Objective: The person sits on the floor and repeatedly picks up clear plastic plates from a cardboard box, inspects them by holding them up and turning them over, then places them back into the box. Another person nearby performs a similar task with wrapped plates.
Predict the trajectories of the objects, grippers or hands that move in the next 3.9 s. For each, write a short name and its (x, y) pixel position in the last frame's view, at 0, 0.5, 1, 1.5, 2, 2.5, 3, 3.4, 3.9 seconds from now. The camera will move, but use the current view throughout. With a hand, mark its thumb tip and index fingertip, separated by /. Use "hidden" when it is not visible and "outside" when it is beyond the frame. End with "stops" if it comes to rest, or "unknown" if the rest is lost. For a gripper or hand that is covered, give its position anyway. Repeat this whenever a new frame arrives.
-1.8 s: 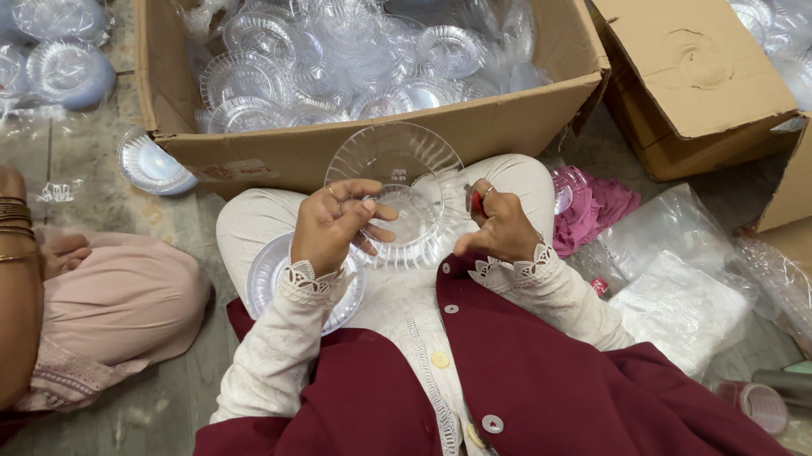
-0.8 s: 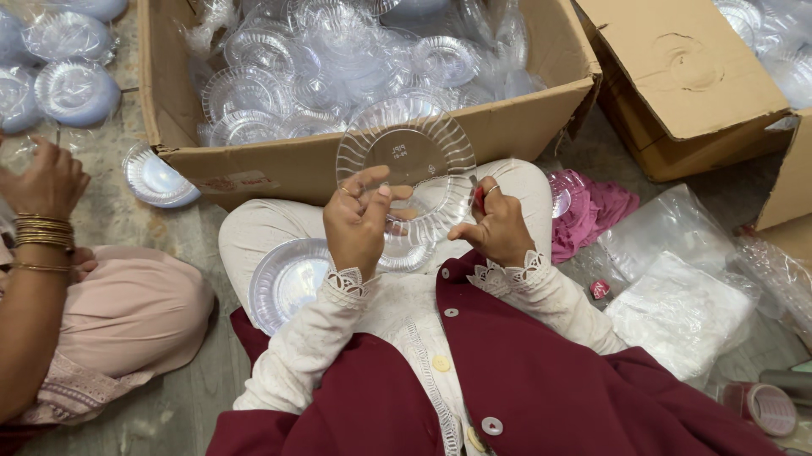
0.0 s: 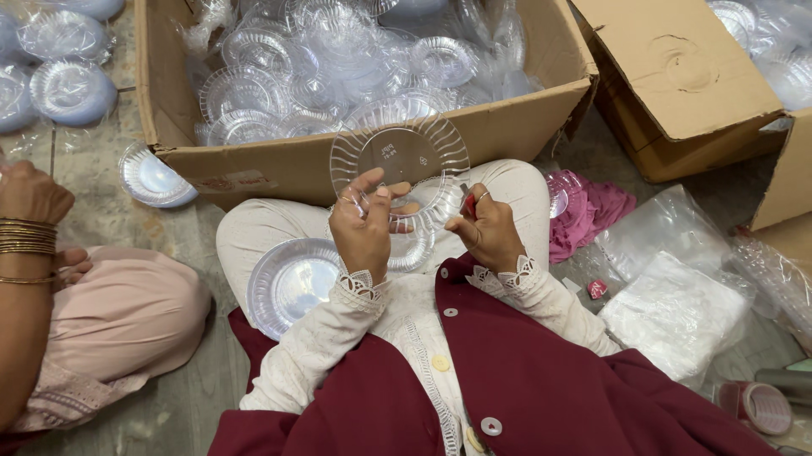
clear fluted plastic plate: (400, 165) (392, 166) (382, 181) (378, 172) (442, 144) (424, 117) (421, 133) (427, 144) (395, 149)
small red-handled knife: (468, 203) (460, 200) (455, 209) (447, 211) (503, 176) (505, 193) (482, 198) (490, 183) (469, 193)
left hand: (382, 192)/(381, 175) (376, 192)/(377, 177) (362, 209)/(390, 209) (367, 206)/(393, 202) (439, 176)/(454, 168) (372, 133)/(398, 117) (374, 166)/(399, 146) (385, 166)/(408, 145) (348, 166)/(371, 153)
right hand: (444, 227)/(471, 211) (434, 225)/(464, 206) (434, 233)/(457, 218) (421, 230)/(447, 219) (482, 160)/(481, 162) (477, 201)/(484, 181) (451, 217)/(479, 201) (468, 175)/(466, 177) (431, 230)/(462, 195)

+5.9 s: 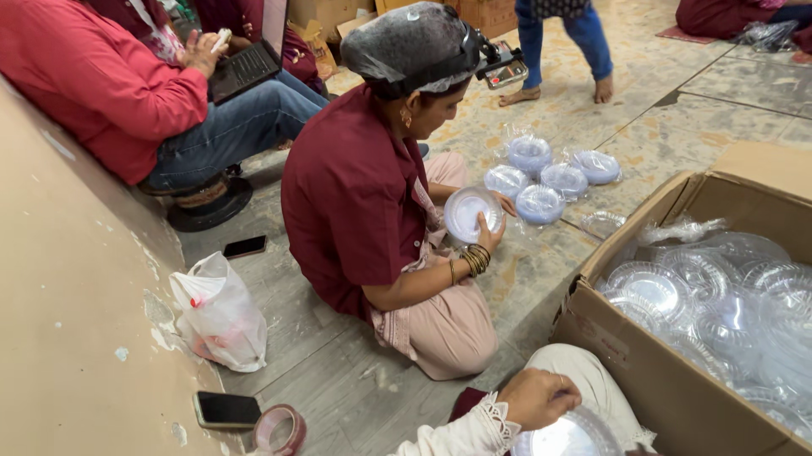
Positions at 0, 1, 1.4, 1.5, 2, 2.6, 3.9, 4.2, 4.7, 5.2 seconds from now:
clear fluted plastic plate: (571, 437) outside outside outside outside outside outside outside (664, 451) outside
left hand: (576, 401)/(575, 396) (615, 441)/(635, 438) outside/(629, 441) outside/(625, 445) (604, 455)/(625, 455) outside outside/(658, 450) outside (633, 454)/(650, 454) (635, 455)/outside
right hand: (603, 447)/(615, 446) outside outside outside outside outside outside outside outside outside

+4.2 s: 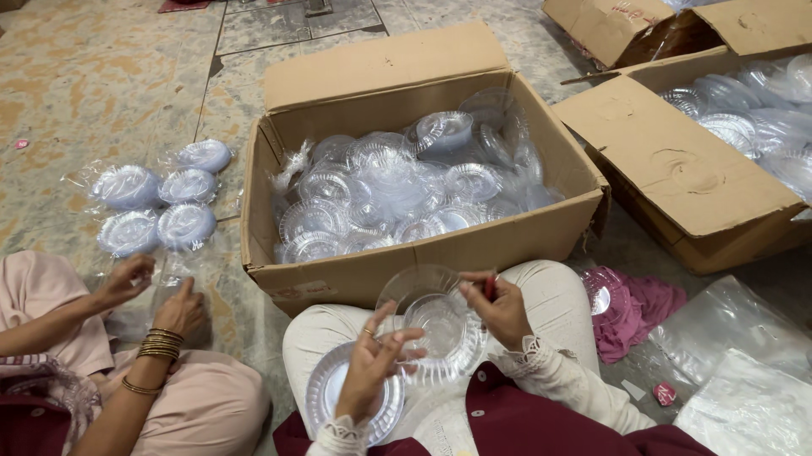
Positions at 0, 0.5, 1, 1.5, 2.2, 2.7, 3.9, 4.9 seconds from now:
clear fluted plastic plate: (429, 323) (392, 302) (397, 304) (395, 304) (406, 308) (397, 296) (388, 284) (410, 283)
small red-handled knife: (490, 290) (473, 311) (476, 305) (486, 293) (481, 306) (470, 309) (460, 312) (485, 279)
left hand: (402, 337)/(397, 309) (381, 326)/(389, 313) (381, 326)/(391, 315) (380, 326)/(391, 315) (387, 329)/(398, 320) (384, 322)/(393, 310) (384, 314)/(392, 299) (389, 307)/(393, 290)
right hand: (465, 290)/(460, 281) (454, 305)/(455, 313) (458, 301)/(458, 307) (483, 312)/(471, 286) (474, 348)/(489, 315) (454, 341)/(475, 317) (437, 329)/(460, 317) (461, 277)/(464, 282)

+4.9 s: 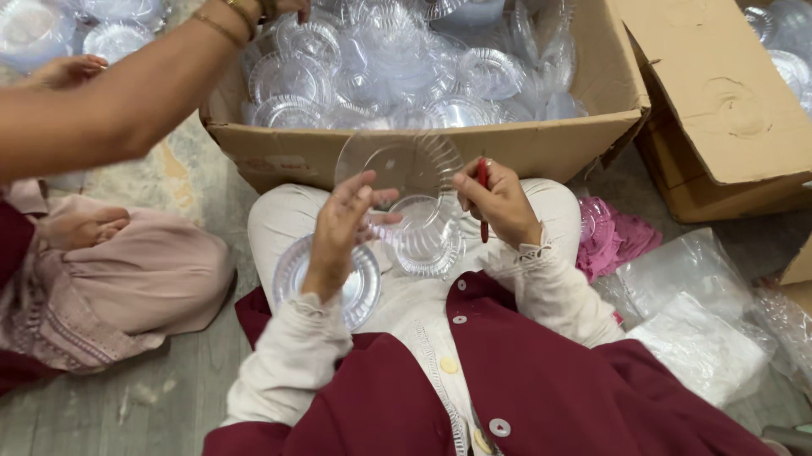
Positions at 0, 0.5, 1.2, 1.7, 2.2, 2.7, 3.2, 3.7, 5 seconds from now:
clear fluted plastic plate: (400, 175) (386, 195) (375, 166) (403, 211) (392, 205) (393, 187) (439, 233) (429, 235) (429, 235)
clear fluted plastic plate: hidden hidden hidden hidden hidden hidden (333, 276) (338, 228) (425, 190)
small red-handled knife: (482, 185) (463, 204) (433, 243) (478, 198) (462, 215) (482, 204) (473, 203) (421, 215) (501, 197)
left hand: (372, 196)/(379, 179) (355, 203)/(369, 197) (354, 192)/(361, 179) (360, 183)/(376, 182) (354, 190)/(368, 189) (362, 199)/(372, 188) (299, 259)/(286, 250) (281, 222)/(282, 227) (325, 237)/(308, 214)
right hand: (457, 178)/(459, 185) (438, 253)/(466, 211) (422, 239)/(429, 232) (461, 195)/(459, 193) (446, 254)/(465, 221) (455, 212)/(460, 202) (451, 214)/(464, 197) (396, 214)/(394, 215) (475, 198)/(481, 194)

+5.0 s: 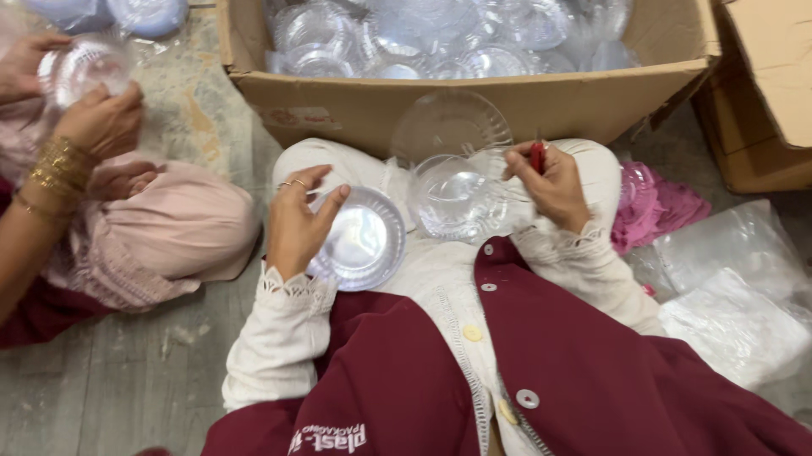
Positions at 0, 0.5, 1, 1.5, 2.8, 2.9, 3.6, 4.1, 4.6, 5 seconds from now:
clear fluted plastic plate: (453, 149) (463, 199) (453, 205) stops
clear fluted plastic plate: hidden (350, 237) (409, 173) (452, 138) (412, 139) (412, 140) (427, 157) (426, 158) (417, 148) (410, 130)
small red-handled knife: (537, 158) (502, 168) (495, 177) (537, 173) (525, 135) (520, 150) (514, 158) (511, 158) (503, 163) (491, 163)
left hand: (348, 198)/(330, 174) (284, 187)/(284, 190) (344, 168)/(351, 174) (388, 191)/(391, 173) (387, 160)/(401, 154) (384, 160)/(399, 155) (395, 168)/(412, 165) (395, 167)/(411, 163) (390, 162)/(403, 158) (386, 155)/(398, 148)
right hand: (508, 160)/(514, 155) (481, 177)/(491, 170) (468, 170)/(463, 171) (511, 162)/(512, 164) (533, 132)/(518, 124) (521, 154)/(511, 140) (503, 219)/(518, 162) (502, 205)/(513, 166) (487, 208)/(507, 172) (471, 204)/(495, 168)

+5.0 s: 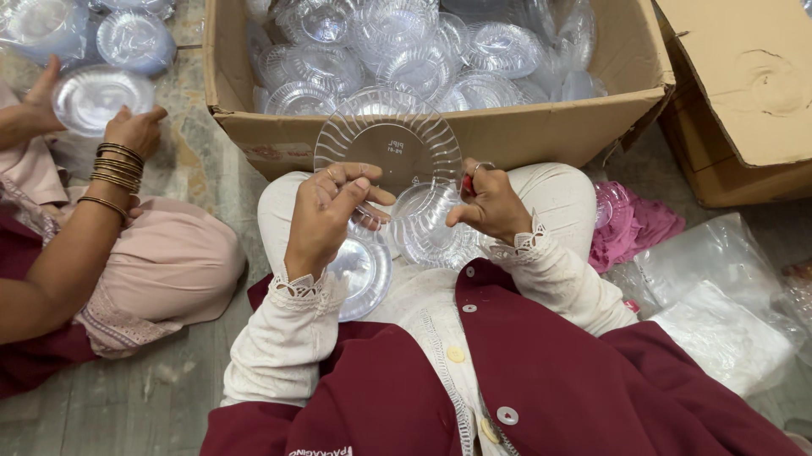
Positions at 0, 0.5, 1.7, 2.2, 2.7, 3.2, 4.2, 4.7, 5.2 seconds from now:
clear fluted plastic plate: (387, 157) (373, 150) (135, 136) (116, 136) (122, 138) (127, 144) (219, 162) (213, 168) (368, 118)
small red-handled knife: (467, 185) (454, 166) (221, 125) (201, 126) (200, 129) (205, 142) (297, 175) (288, 192) (432, 86)
left hand: (363, 181)/(376, 174) (346, 172)/(358, 162) (130, 156)/(130, 142) (114, 150)/(114, 139) (122, 150)/(119, 140) (126, 156)/(125, 147) (243, 193)/(246, 181) (238, 193)/(238, 184) (289, 199)/(264, 179)
right hand: (448, 225)/(472, 189) (428, 206)/(450, 170) (200, 159)/(229, 129) (179, 155)/(213, 134) (175, 159)/(212, 138) (178, 168)/(214, 147) (276, 198)/(304, 177) (270, 200)/(294, 194) (415, 102)/(418, 93)

